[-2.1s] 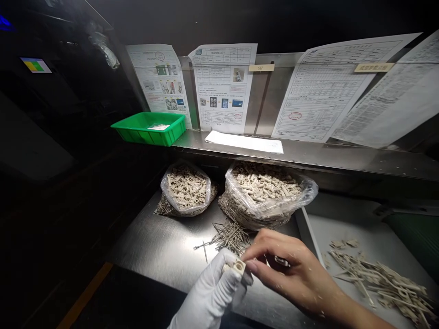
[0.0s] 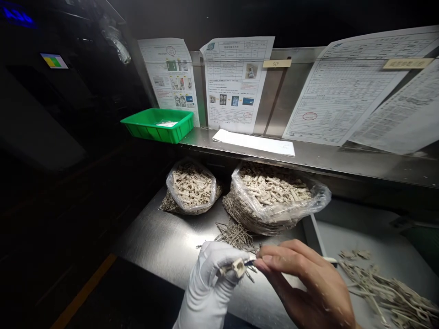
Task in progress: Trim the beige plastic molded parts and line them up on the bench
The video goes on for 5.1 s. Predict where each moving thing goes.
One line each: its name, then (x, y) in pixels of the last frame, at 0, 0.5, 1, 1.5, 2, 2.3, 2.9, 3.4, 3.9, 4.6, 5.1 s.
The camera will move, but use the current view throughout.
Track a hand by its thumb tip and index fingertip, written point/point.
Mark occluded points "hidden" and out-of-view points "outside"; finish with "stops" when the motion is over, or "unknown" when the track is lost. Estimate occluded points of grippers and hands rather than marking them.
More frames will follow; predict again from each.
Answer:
trimming knife with black and white handle: (281, 262) (269, 260) (254, 257) (259, 252) (269, 256) (277, 258) (275, 254) (279, 253) (287, 262) (269, 268) (280, 270)
beige molded plastic part: (233, 269) (236, 260) (235, 252) (235, 251) (238, 255) (239, 257) (238, 254) (239, 254) (236, 257) (232, 262) (237, 262)
left hand: (239, 268)/(248, 259) (244, 257)/(250, 263) (238, 249)/(242, 256) (239, 247)/(243, 257) (243, 253)/(247, 260) (241, 253)/(245, 265) (241, 250)/(243, 264) (240, 249)/(246, 260) unknown
right hand: (265, 264)/(264, 269) (256, 260)/(252, 260) (257, 258)/(239, 240) (254, 255)/(250, 241) (251, 252)/(258, 260) (257, 255)/(264, 262) (252, 252)/(262, 258) (254, 247)/(257, 256) (254, 257)/(254, 263) (253, 264)/(243, 235) (256, 269)/(245, 244)

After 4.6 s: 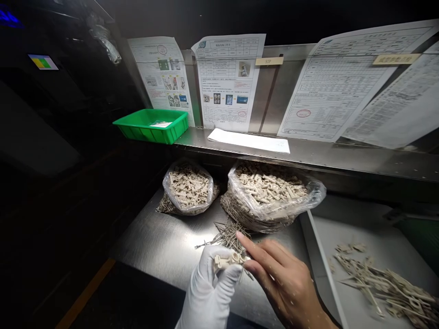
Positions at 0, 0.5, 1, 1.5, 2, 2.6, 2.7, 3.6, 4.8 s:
trimming knife with black and white handle: (264, 266) (275, 268) (266, 265) (278, 266) (257, 247) (278, 251) (279, 253) (288, 246) hidden
beige molded plastic part: (228, 261) (233, 261) (237, 260) (243, 256) (237, 252) (242, 255) (244, 255) (243, 248) hidden
left hand: (238, 257)/(234, 262) (242, 259)/(239, 265) (243, 258)/(243, 270) (249, 253)/(246, 261) (236, 251)/(246, 254) (238, 253)/(249, 255) (240, 254)/(250, 257) (250, 246)/(246, 253) unknown
right hand: (249, 263)/(239, 234) (253, 268)/(240, 243) (254, 266)/(241, 242) (255, 262)/(244, 247) (263, 248)/(245, 236) (258, 250)/(260, 253) (259, 252)/(260, 255) (265, 237)/(265, 242) (333, 240)/(339, 238)

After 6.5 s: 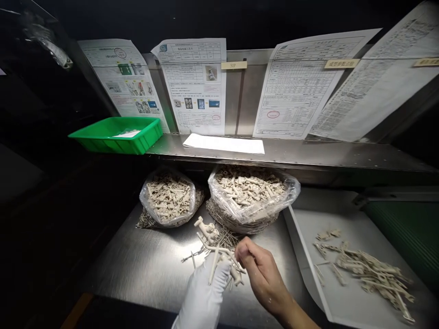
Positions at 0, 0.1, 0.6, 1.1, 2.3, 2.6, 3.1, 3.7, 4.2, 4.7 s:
trimming knife with black and white handle: (289, 254) (284, 253) (263, 250) (254, 254) hidden hidden (258, 278) (250, 265) (260, 269) (266, 271)
beige molded plastic part: (205, 228) (215, 231) (226, 235) hidden (232, 258) (230, 266) (229, 265) (234, 266) (230, 267) (231, 274)
beige molded plastic part: (236, 274) (242, 284) (234, 289) (233, 276) hidden hidden hidden hidden hidden (216, 291)
beige branched plastic runner: (217, 250) (224, 254) (239, 261) (228, 247) hidden hidden hidden hidden hidden hidden
left hand: (228, 256)/(237, 265) (236, 262)/(245, 270) (227, 263)/(238, 295) (234, 257)/(234, 274) (228, 254)/(232, 245) (229, 260)/(234, 249) (228, 261)/(235, 248) (228, 261)/(234, 280) (233, 270)/(234, 282) (235, 275)/(231, 289)
right hand: (237, 249)/(239, 267) (235, 251)/(243, 272) (243, 245)/(246, 261) (240, 247)/(242, 263) (238, 276)/(230, 240) (236, 286)/(230, 243) (236, 286)/(228, 242) (253, 275)/(240, 238) (243, 270)/(233, 243) (243, 273)/(233, 245)

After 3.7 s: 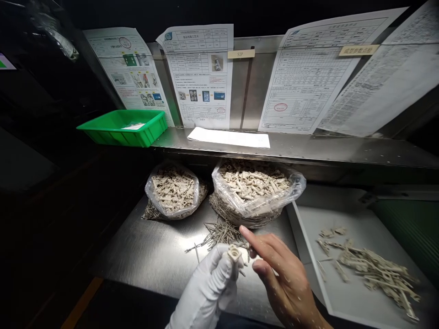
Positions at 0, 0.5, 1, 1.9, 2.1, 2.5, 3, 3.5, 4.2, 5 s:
trimming knife with black and white handle: (254, 254) (263, 258) (270, 260) (250, 271) (249, 273) (246, 275) (238, 279) (262, 266) (260, 257) (264, 256)
beige molded plastic part: (237, 255) (233, 256) (234, 262) (234, 264) (227, 289) (225, 288) (216, 273) (223, 268) (228, 261) (230, 259)
left hand: (231, 250)/(237, 269) (236, 258)/(236, 270) (238, 263)/(234, 277) (232, 262)/(231, 290) (235, 264)/(229, 303) (234, 273)/(225, 311) (216, 269)/(224, 292) (222, 268)/(229, 281) (227, 262)/(231, 275) (232, 261)/(235, 274)
right hand: (256, 263)/(244, 228) (246, 259)/(236, 233) (246, 262)/(236, 235) (245, 273)/(231, 243) (243, 277)/(229, 242) (242, 281)/(226, 249) (238, 281)/(219, 257) (237, 264)/(248, 266) (243, 259)/(255, 261) (244, 255)/(256, 261)

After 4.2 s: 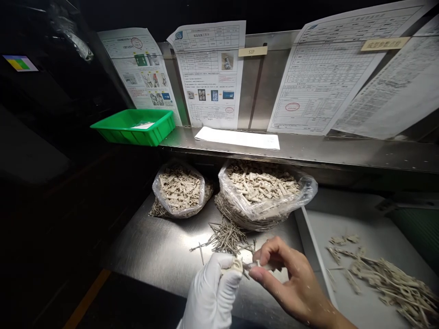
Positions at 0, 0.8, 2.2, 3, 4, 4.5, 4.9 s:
trimming knife with black and white handle: (269, 264) (273, 263) (321, 234) (259, 253) (252, 272) (250, 276) (261, 274)
beige molded plastic part: (235, 266) (237, 264) (231, 268) (237, 269) (226, 270) (226, 276) (226, 277)
left hand: (234, 267)/(238, 281) (239, 267)/(242, 280) (237, 266)/(236, 281) (240, 267)/(239, 284) (233, 267)/(235, 270) (229, 274)/(235, 272) (233, 274)/(235, 278)
right hand: (251, 265)/(263, 268) (251, 261)/(263, 268) (276, 262)/(254, 258) (246, 260)/(236, 232) (246, 274)/(235, 246) (245, 278)/(233, 246) (238, 275)/(231, 269)

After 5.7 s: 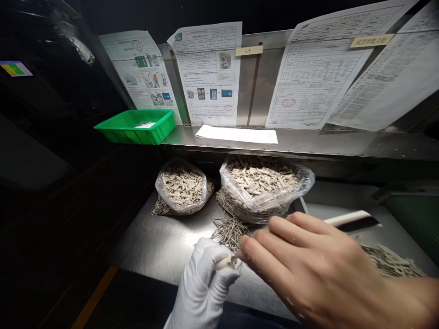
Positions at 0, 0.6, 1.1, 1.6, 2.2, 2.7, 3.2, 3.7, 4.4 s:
trimming knife with black and white handle: (329, 225) (320, 228) (254, 244) (259, 251) (268, 234) (277, 263) (273, 243) (255, 249) (251, 244)
beige molded plastic part: (226, 262) (227, 256) (231, 253) (227, 257) (227, 251) (229, 251) (218, 242) hidden hidden
beige molded plastic part: hidden hidden hidden hidden hidden hidden hidden (235, 251) (236, 240)
left hand: (231, 263)/(234, 276) (229, 262)/(234, 249) (229, 252)/(241, 243) (222, 255)/(238, 250) (224, 251)/(234, 242) (228, 252)/(238, 243) (216, 223)/(224, 245) (224, 222)/(235, 215) (237, 232)/(241, 225)
right hand: (256, 250)/(251, 258) (246, 242)/(261, 253) (249, 241)/(254, 247) (245, 251)/(248, 259) (245, 234)/(249, 235) (246, 255)/(252, 256) (256, 240)/(252, 244) (229, 257)/(232, 254) (243, 254)/(232, 218)

